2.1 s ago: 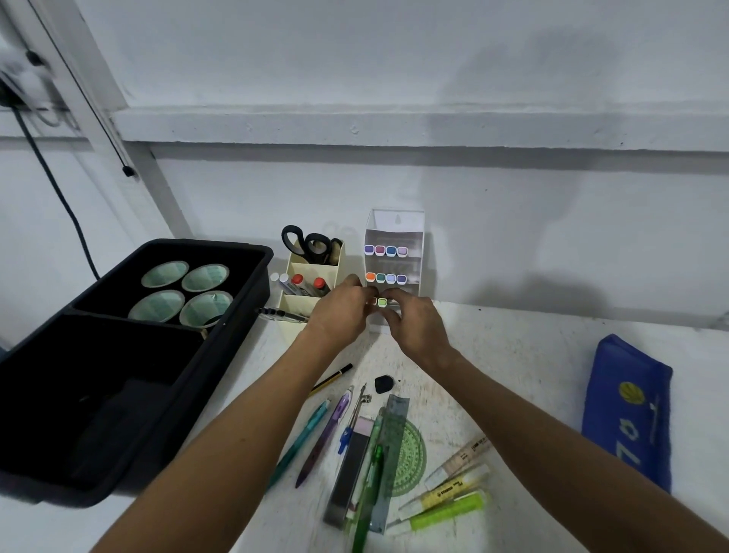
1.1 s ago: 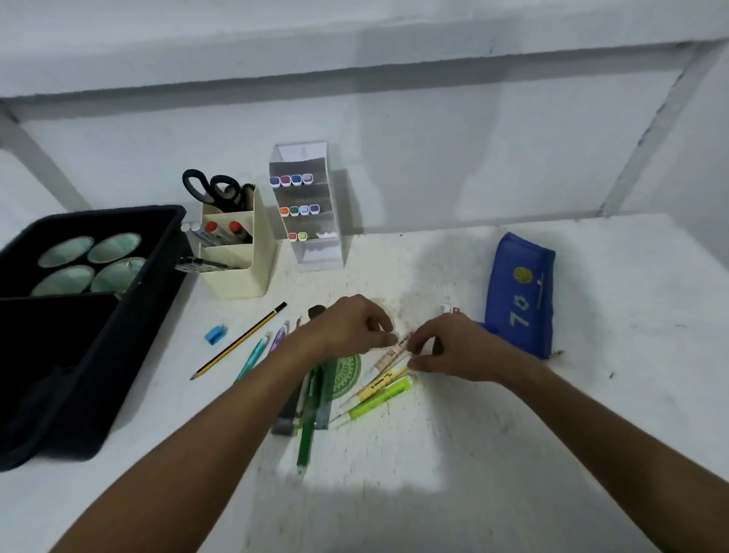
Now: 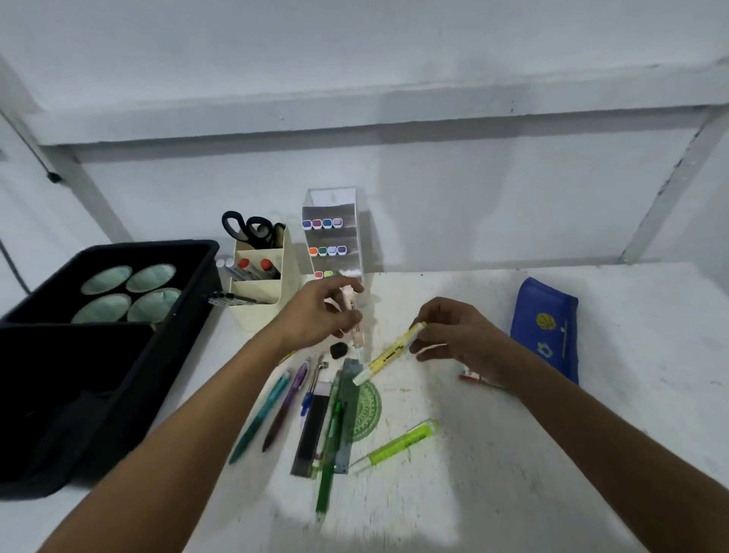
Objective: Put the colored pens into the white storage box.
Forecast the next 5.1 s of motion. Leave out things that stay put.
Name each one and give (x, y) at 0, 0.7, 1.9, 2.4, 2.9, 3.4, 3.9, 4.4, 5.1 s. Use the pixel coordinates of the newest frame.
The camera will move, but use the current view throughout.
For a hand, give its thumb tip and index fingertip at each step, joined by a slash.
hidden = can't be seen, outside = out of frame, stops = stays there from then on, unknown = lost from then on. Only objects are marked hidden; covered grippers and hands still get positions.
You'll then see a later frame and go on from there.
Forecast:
beige marker: (353, 316) (297, 260) (336, 275) stops
yellow marker: (390, 353) (360, 267) (346, 275) stops
lime green highlighter: (395, 446) (395, 446) (395, 446) (395, 446) (395, 446) (395, 446) (379, 395) (368, 289) (367, 273)
left hand: (359, 314)/(362, 291) (316, 264)/(309, 250) (333, 277)/(341, 271) (334, 277)/(341, 276) (338, 303)/(336, 268) (337, 379)/(332, 353) (332, 365)/(326, 343) (318, 353)/(309, 334) (317, 354)/(310, 336)
right hand: (418, 335)/(418, 328) (367, 270)/(361, 255) (348, 276)/(339, 267) (349, 275)/(342, 268) (353, 300)/(352, 276) (405, 455)/(389, 423) (393, 390)/(384, 386) (383, 299)/(382, 291) (368, 280)/(366, 270)

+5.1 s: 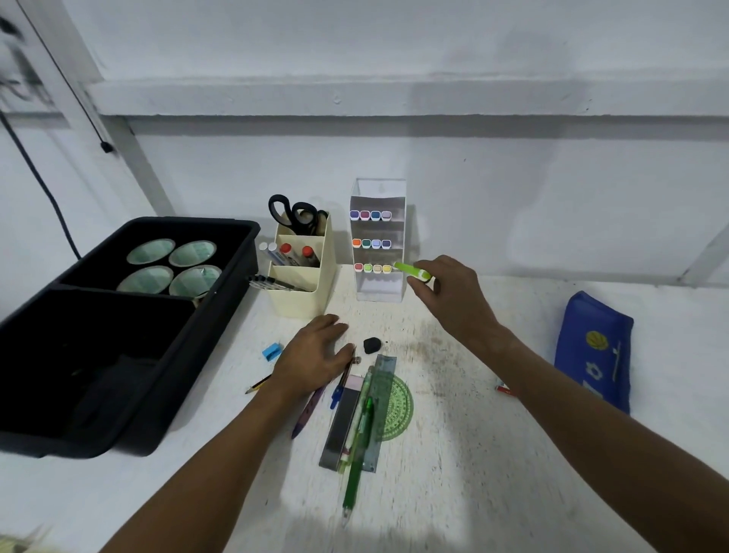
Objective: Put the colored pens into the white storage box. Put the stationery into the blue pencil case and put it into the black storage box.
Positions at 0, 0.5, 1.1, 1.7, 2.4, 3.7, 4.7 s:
lime green highlighter: (411, 270) (398, 271) stops
blue pencil case: (595, 353) (595, 353) (595, 353) (595, 353) (585, 370) (496, 349) (417, 376)
teal and blue eraser box: (534, 392) (534, 392) (534, 392) (534, 392) hidden (412, 368) (391, 359)
left hand: (351, 347)/(343, 327) (351, 346)/(343, 325) (351, 346)/(344, 324) (387, 324)/(381, 311) (558, 394)/(543, 387) (416, 370)/(408, 349) (369, 398)/(349, 390)
right hand: (412, 277)/(411, 267) (393, 273)/(394, 267) (394, 283)/(399, 271) (430, 297)/(438, 280) (606, 401)/(621, 405) (532, 345)/(522, 364) (418, 419)/(434, 375)

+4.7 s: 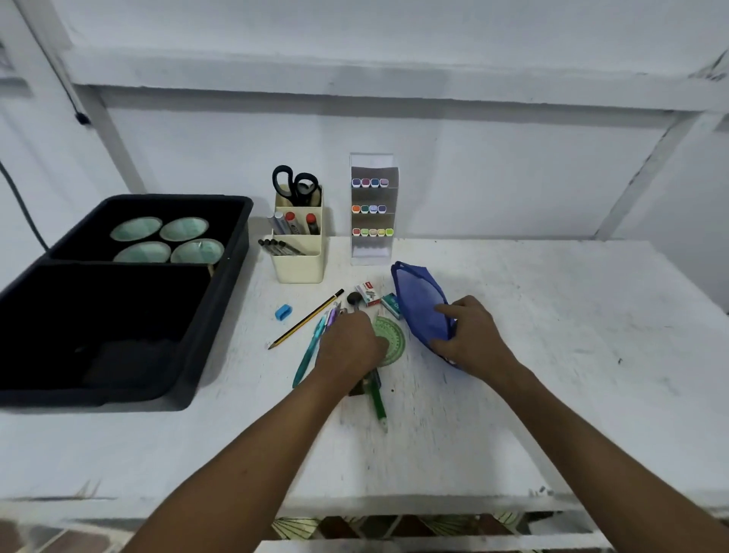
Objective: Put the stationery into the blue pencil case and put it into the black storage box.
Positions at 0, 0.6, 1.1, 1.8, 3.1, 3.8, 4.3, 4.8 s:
clear grey ruler: hidden (391, 301) (419, 288) hidden hidden hidden hidden hidden
dark green pen: (377, 397) (377, 397) (377, 397) (383, 392) (427, 316) stops
light green pen: (365, 359) (365, 359) (365, 359) (365, 359) (365, 359) (363, 375) (400, 304) (420, 313)
left hand: (382, 336)/(363, 333) (382, 287)/(385, 302) (412, 301)/(410, 304) (390, 366)/(367, 361) (397, 298)/(398, 304) (368, 345)/(353, 332) (408, 305)/(396, 315) (392, 299)/(397, 300)
right hand: (429, 342)/(436, 309) (427, 318)/(434, 292) (439, 318)/(440, 289) (443, 323)/(443, 303) (449, 322)/(442, 305) (434, 321)/(426, 304) (446, 320)/(437, 304) (445, 320)/(436, 305)

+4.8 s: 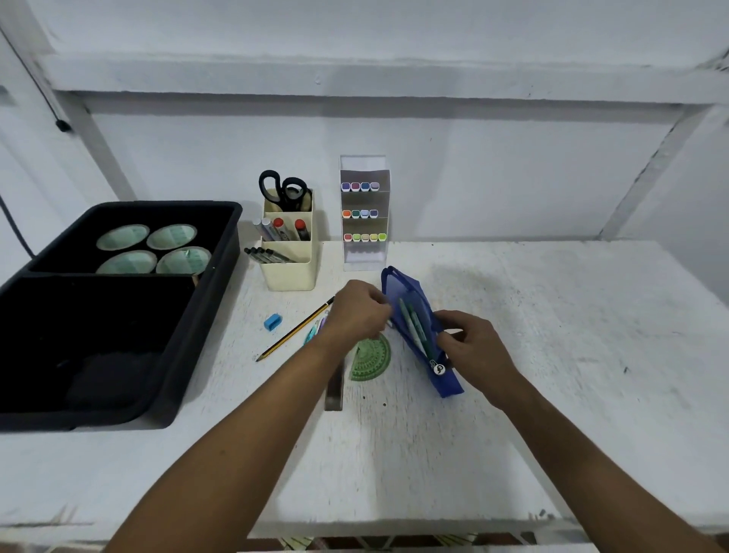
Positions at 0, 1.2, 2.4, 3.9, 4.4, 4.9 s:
yellow and black pencil: (296, 328) (376, 317) (430, 328) stops
green protractor: (370, 358) (370, 358) (380, 343) (414, 327) stops
dark flat case with pink cap: (335, 384) (335, 384) (335, 384) (335, 384) (338, 367) (405, 320)
left hand: (384, 308)/(389, 309) (377, 315)/(371, 322) (390, 349)/(380, 335) (372, 313)/(359, 302) (351, 360)/(332, 335) (402, 297)/(402, 310)

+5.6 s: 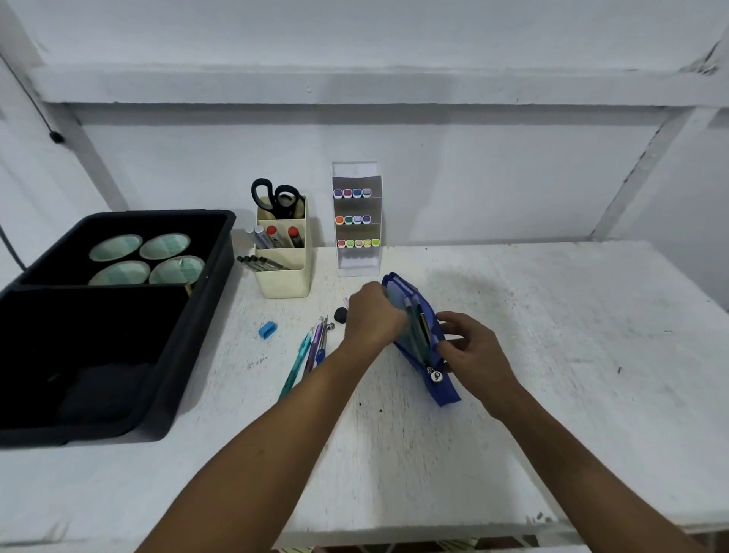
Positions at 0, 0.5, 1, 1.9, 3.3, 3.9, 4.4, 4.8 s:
blue pencil case: (421, 339) (420, 335) (406, 336) (419, 339) (403, 337) (422, 336) (415, 335) (413, 335)
teal pen: (296, 365) (296, 365) (273, 380) (401, 332) hidden hidden hidden hidden
purple pen: (312, 351) (312, 351) (312, 351) (312, 351) (313, 337) (421, 322) stops
left hand: (396, 308)/(393, 299) (388, 313)/(392, 314) (292, 353)/(292, 357) (413, 308)/(402, 312) (325, 331)/(315, 336) (419, 304)/(413, 315) (341, 313)/(331, 312) (331, 327)/(323, 332)
right hand: (436, 338)/(434, 316) (436, 334)/(436, 313) (416, 338)/(417, 314) (435, 338)/(430, 320) (416, 335)/(417, 315) (438, 332)/(437, 315) stops

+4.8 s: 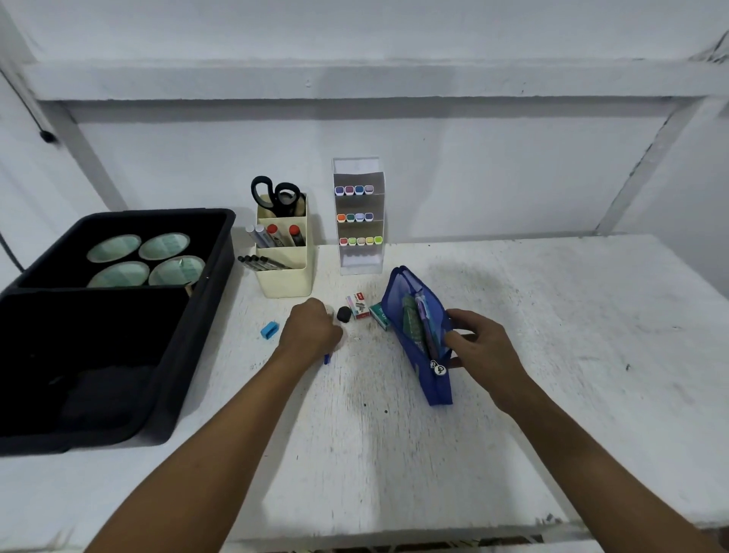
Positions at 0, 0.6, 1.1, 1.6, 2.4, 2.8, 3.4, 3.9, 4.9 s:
blue pencil case: (418, 334) (425, 336) (420, 334) (423, 336) (403, 337) (406, 337) (425, 339) (411, 341) (298, 350)
metal compass with blue end: (329, 351) (423, 315) (422, 316) (422, 316) hidden hidden hidden hidden hidden
blue sharpener: (270, 330) (270, 330) (270, 330) (270, 330) (272, 325) (287, 324) (438, 346) hidden hidden
left hand: (334, 327)/(326, 332) (400, 301)/(403, 305) (356, 316)/(348, 304) (406, 302)/(404, 294) (280, 328)/(271, 311) (285, 326)/(288, 317) (400, 302)/(390, 296) (392, 314)/(396, 313) (353, 303)/(344, 326)
right hand: (443, 329)/(438, 311) (448, 331)/(444, 312) (445, 331)/(440, 314) (441, 331)/(436, 313) (415, 338)/(416, 316) (422, 337)/(421, 316) (454, 337)/(451, 319) (409, 395)/(421, 330) (367, 338)/(363, 326)

